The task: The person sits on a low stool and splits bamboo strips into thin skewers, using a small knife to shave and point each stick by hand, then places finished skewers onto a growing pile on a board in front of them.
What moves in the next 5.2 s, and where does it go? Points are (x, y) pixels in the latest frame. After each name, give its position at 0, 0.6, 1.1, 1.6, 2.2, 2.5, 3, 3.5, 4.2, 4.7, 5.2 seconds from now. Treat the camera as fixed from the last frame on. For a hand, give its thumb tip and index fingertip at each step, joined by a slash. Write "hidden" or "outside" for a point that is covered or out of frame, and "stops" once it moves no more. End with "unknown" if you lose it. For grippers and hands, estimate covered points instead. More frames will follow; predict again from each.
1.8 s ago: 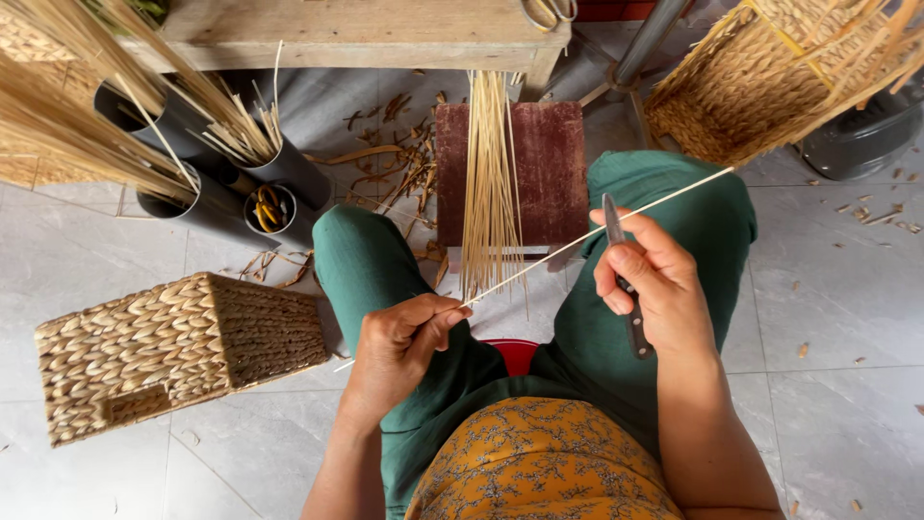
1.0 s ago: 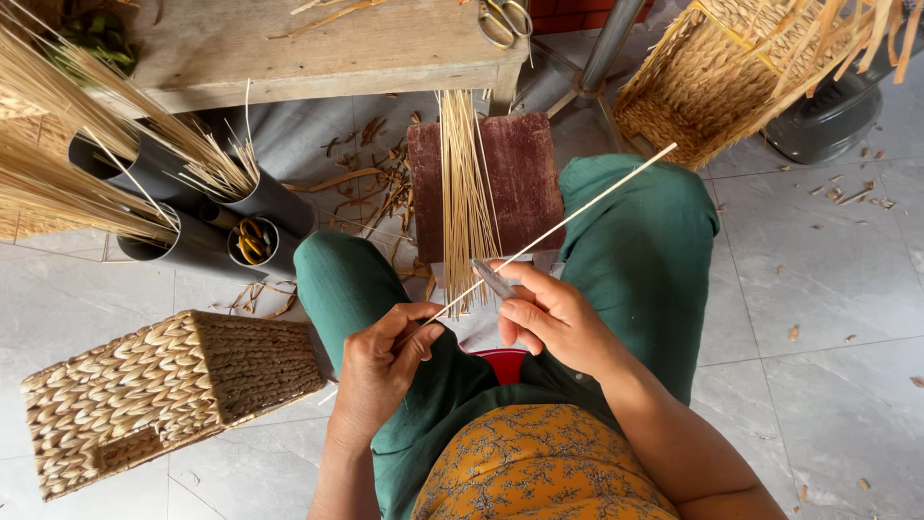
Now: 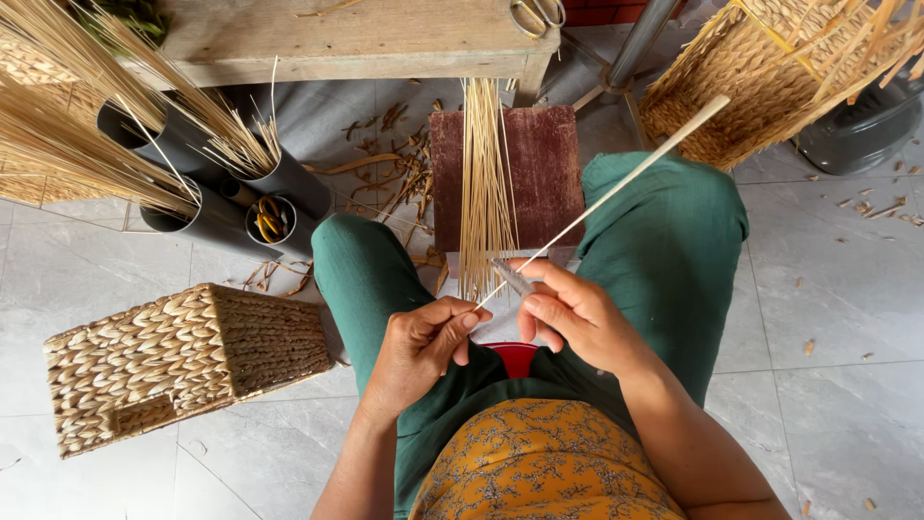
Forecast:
small knife with black handle: (523, 289) (677, 248) (531, 283) (691, 240) (564, 289) (652, 253) (519, 282) (667, 246) (604, 278) (558, 301) (551, 301)
thin bamboo skewer: (517, 272) (484, 283) (514, 273) (458, 269) (502, 269) (471, 284) (500, 277) (459, 270) (370, 266) (460, 264) (491, 282)
left hand: (473, 316)/(485, 317) (427, 320)/(438, 321) (458, 319)/(468, 325) (409, 314)/(421, 317) (448, 314)/(460, 319) (415, 318)/(428, 322) (444, 318)/(454, 325) (405, 310)/(421, 313) (406, 272)/(408, 263) (437, 293)/(436, 277) (479, 307)/(482, 303)
right hand: (531, 299)/(508, 263) (683, 215)/(673, 178) (533, 290)/(508, 262) (695, 205)/(686, 166) (553, 268)/(533, 239) (656, 216)/(644, 182) (522, 292)/(497, 267) (676, 208)/(668, 175) (486, 338)/(464, 289) (543, 280)/(525, 243) (536, 280)/(521, 240)

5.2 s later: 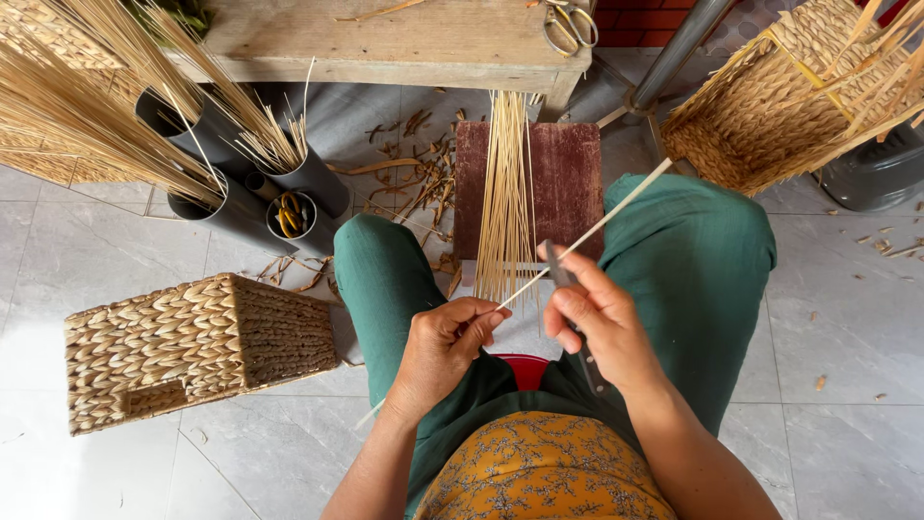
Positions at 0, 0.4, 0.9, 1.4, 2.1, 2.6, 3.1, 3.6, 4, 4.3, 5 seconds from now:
small knife with black handle: (573, 318) (596, 302) (599, 321) (622, 289) (529, 297) (680, 264) (591, 309) (600, 279) (601, 283) (610, 280) (663, 223)
thin bamboo skewer: (514, 295) (507, 301) (500, 291) (501, 300) (514, 283) (491, 290) (509, 286) (512, 310) (510, 326) (495, 306) (498, 186)
left hand: (501, 318)/(504, 314) (487, 322)/(491, 319) (480, 314)/(486, 311) (473, 324)/(479, 321) (465, 317)/(472, 316) (451, 318)/(459, 315) (466, 315)/(474, 315) (484, 329)/(489, 330) (494, 336)/(497, 336) (466, 318)/(469, 312) (357, 270)/(352, 254)
right hand: (560, 296)/(546, 254) (589, 281)/(570, 252) (594, 294)/(575, 249) (617, 262)/(599, 232) (535, 306)/(516, 270) (687, 225)/(674, 189) (576, 282)/(553, 254) (577, 286)/(572, 255) (578, 291)/(574, 269) (590, 285)/(585, 281) (629, 221)/(628, 221)

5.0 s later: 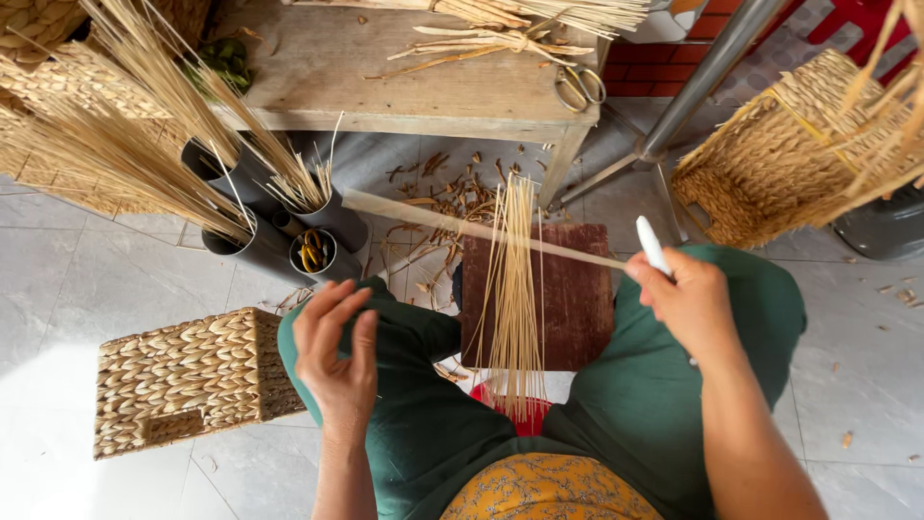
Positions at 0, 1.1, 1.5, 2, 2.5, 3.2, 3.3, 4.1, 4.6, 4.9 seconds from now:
small knife with black handle: (664, 272) (506, 73) (504, 54) (502, 30) (558, 175) (623, 309) (627, 317) (573, 379) (624, 347) (690, 324)
thin bamboo skewer: (505, 237) (458, 103) stops
wider flat bamboo strip: hidden hidden hidden hidden hidden (491, 262) (490, 268) (558, 282) (615, 288) (603, 305)
tied bundle of dried fibre strips: (494, 45) (494, 45) (490, 35) (506, 29) hidden hidden hidden hidden hidden hidden
left hand: (373, 314)/(369, 299) (474, 318)/(474, 314) (474, 334)/(475, 326) (472, 330)/(472, 323) (476, 327)/(475, 319) (487, 318)/(480, 322) (483, 315)/(478, 317) (508, 349)/(512, 346) (489, 378)/(492, 375) (448, 376)/(452, 377)
right hand: (632, 269)/(631, 268) (504, 84)/(497, 74) (503, 61)/(485, 44) (517, 58)/(495, 30) (534, 137)/(535, 131) (616, 275)/(597, 261) (622, 281)/(601, 269) (558, 347)/(533, 303) (614, 314)/(590, 284) (695, 287)/(682, 252)

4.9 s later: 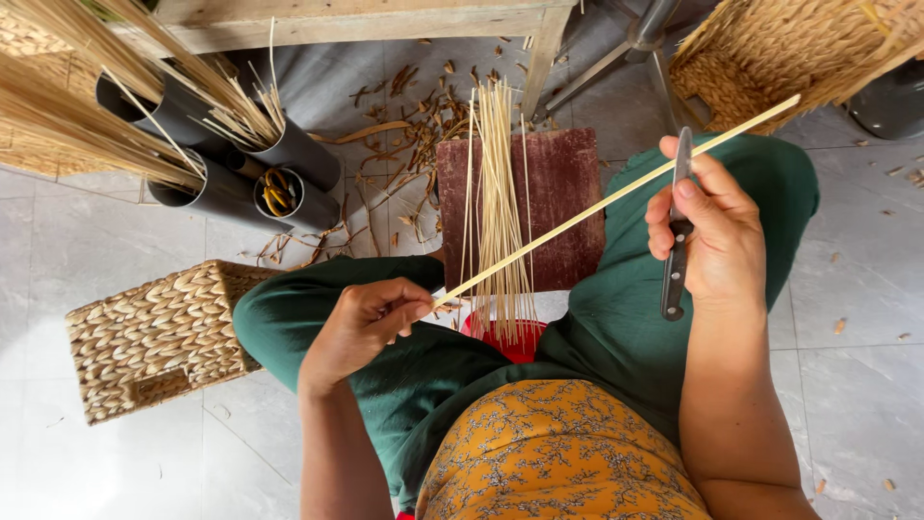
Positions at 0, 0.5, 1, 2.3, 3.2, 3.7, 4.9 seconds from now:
small knife with black handle: (679, 225) (599, 280) (576, 298) (712, 226) (645, 251) (650, 265) (650, 255)
wider flat bamboo strip: (585, 214) (571, 223) (568, 231) (527, 263) (530, 246) (496, 223) (485, 176)
left hand: (425, 305)/(430, 305) (489, 294)/(501, 292) (472, 306)/(490, 304) (414, 313)/(427, 309) (449, 300)/(460, 299) (439, 282)/(449, 279) (446, 265)/(456, 247)
right hand: (684, 182)/(672, 145) (593, 240)/(564, 207) (560, 267)/(528, 255) (727, 179)/(709, 150) (640, 214)/(618, 184) (646, 223)/(634, 180) (651, 219)/(630, 191)

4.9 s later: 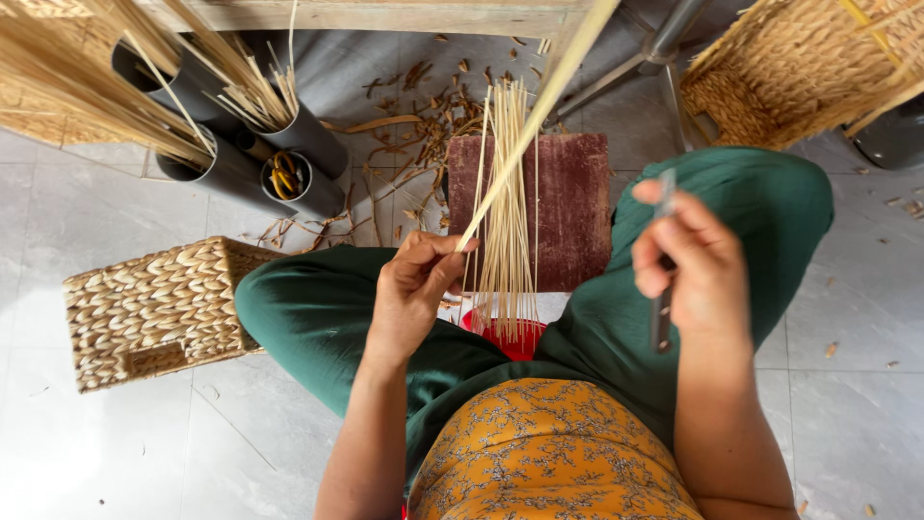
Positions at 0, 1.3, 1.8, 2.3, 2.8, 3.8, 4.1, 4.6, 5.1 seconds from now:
small knife with black handle: (664, 261) (577, 288) (594, 279) (657, 250) (569, 370) (565, 310) (565, 310) (516, 350) (502, 331)
wider flat bamboo strip: (505, 170) (523, 243) (503, 258) (487, 263) (400, 237) (422, 249) (462, 264) (456, 267) (455, 266)
left hand: (459, 257)/(471, 240) (474, 276)/(475, 271) (459, 286)/(458, 285) (444, 287)/(446, 283) (387, 227)/(398, 218) (504, 292)/(516, 264) (466, 272)/(467, 243) (463, 282)/(458, 247) (465, 283)/(450, 256)
right hand: (667, 225)/(648, 196) (561, 259)/(545, 214) (576, 248)/(560, 207) (660, 209)/(652, 169) (548, 338)/(521, 330) (568, 295)/(532, 307) (553, 290)/(534, 277) (509, 304)/(469, 243) (498, 289)/(465, 253)

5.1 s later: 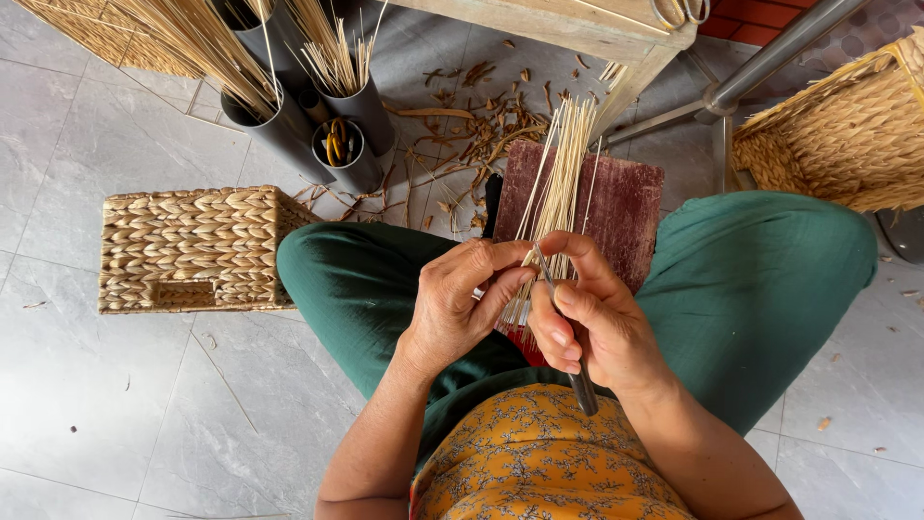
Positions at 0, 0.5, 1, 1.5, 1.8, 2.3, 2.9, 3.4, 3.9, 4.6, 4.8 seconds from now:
small knife with black handle: (566, 329) (567, 337) (566, 341) (564, 342) (568, 334) (557, 341) (552, 354) (554, 356) (560, 360) (551, 293) (551, 292)
wider flat bamboo strip: (528, 259) (529, 263) (529, 264) (527, 272) (529, 268) (521, 281) (515, 288) (505, 231) (531, 197) (646, 165) (612, 153)
left hand: (534, 277)/(528, 247) (537, 279)/(529, 254) (533, 275)/(530, 255) (532, 278)/(529, 269) (532, 279)/(524, 262) (513, 271)/(505, 266) (513, 279)/(503, 275) (525, 304)/(507, 302) (527, 307)/(510, 313) (537, 309)/(533, 296) (531, 294)/(532, 288)
right hand: (571, 288)/(543, 248) (573, 295)/(543, 254) (568, 298)/(541, 262) (567, 302)/(541, 273) (570, 288)/(550, 258) (550, 289)/(530, 265) (541, 290)/(524, 273) (544, 322)/(529, 298) (553, 330)/(511, 287) (568, 314)/(557, 277) (565, 308)/(555, 277)

